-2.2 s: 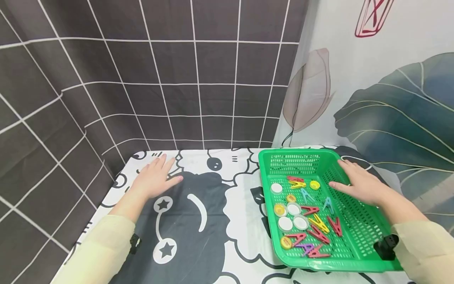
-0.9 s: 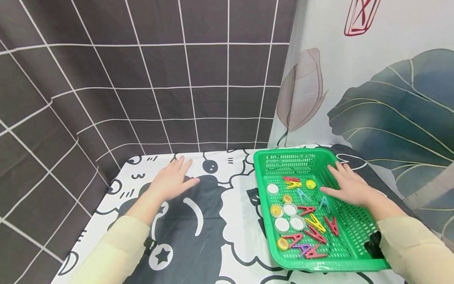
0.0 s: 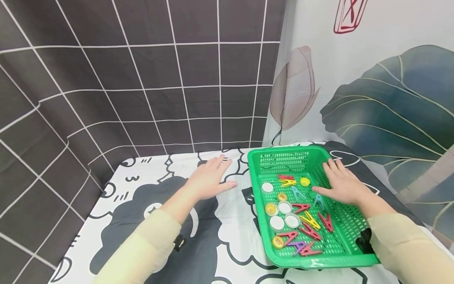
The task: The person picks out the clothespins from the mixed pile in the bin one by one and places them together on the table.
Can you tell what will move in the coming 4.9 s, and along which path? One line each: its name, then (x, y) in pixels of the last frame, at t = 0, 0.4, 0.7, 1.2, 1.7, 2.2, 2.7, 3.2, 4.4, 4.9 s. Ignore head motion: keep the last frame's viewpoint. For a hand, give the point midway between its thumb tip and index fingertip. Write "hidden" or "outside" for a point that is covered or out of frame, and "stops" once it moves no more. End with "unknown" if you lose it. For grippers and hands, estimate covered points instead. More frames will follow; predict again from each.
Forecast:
red clothespin: (289, 236) (289, 236) (289, 236) (289, 236) (289, 236) (289, 236) (289, 236) (291, 237) (296, 242) (305, 234)
left hand: (236, 172) (263, 178) (280, 187) (300, 207) (310, 227) (308, 240) (302, 243) (298, 241) (302, 247) (310, 242)

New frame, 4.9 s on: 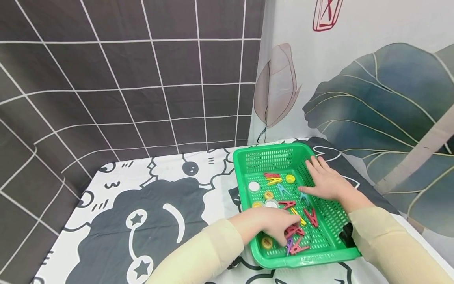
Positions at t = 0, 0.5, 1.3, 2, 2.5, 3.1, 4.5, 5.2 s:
red clothespin: (292, 230) (296, 217) (263, 181) (223, 168) (195, 173) (165, 182) (139, 196) (138, 197)
left hand: (296, 239) (303, 222) (273, 184) (232, 167) (201, 172) (170, 180) (141, 195) (157, 174)

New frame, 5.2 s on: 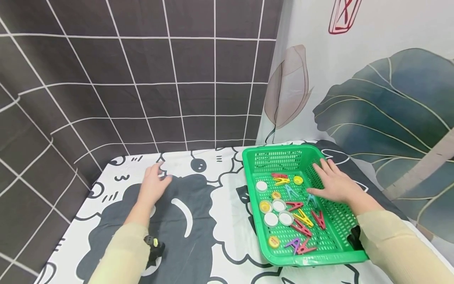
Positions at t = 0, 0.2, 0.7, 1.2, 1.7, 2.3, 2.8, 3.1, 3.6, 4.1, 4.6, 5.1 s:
left hand: (168, 170) (191, 165) (233, 169) (272, 181) (304, 201) (322, 220) (321, 228) (316, 236) (311, 242) (306, 248) (305, 251) (299, 254)

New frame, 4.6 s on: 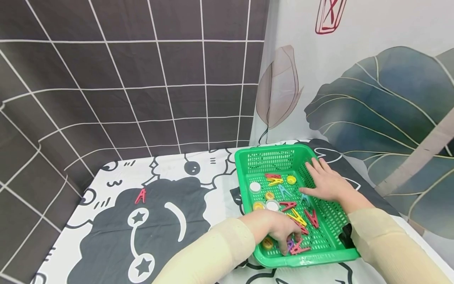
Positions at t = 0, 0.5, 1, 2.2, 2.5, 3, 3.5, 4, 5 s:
purple clothespin: (291, 245) (290, 248) (294, 247) (288, 190) (276, 178) (229, 165) (203, 168) (180, 176) (172, 186)
left hand: (298, 251) (292, 254) (297, 252) (294, 192) (282, 176) (234, 163) (206, 166) (183, 175) (175, 186)

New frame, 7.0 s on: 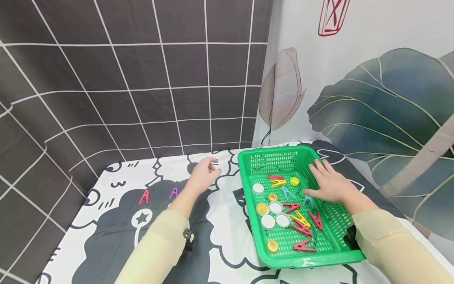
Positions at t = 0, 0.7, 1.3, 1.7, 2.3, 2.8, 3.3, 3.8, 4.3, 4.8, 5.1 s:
red clothespin: (302, 229) (302, 229) (302, 229) (302, 229) (302, 229) (302, 229) (302, 230) (304, 232) (306, 224) (311, 218) (305, 203)
left hand: (221, 166) (273, 171) (308, 204) (312, 214) (308, 223) (301, 230) (299, 236) (303, 233) (304, 227) (309, 220) (303, 206)

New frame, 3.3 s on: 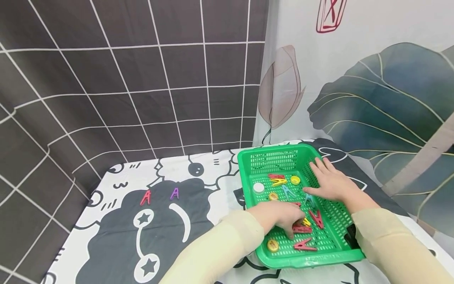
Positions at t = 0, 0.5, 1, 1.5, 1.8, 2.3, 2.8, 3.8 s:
red clothespin: (302, 230) (304, 231) (306, 224) (311, 217) (304, 202) (288, 181) (252, 165) (196, 176)
left hand: (299, 235) (303, 232) (304, 226) (309, 219) (302, 205) (287, 184) (254, 168) (199, 177)

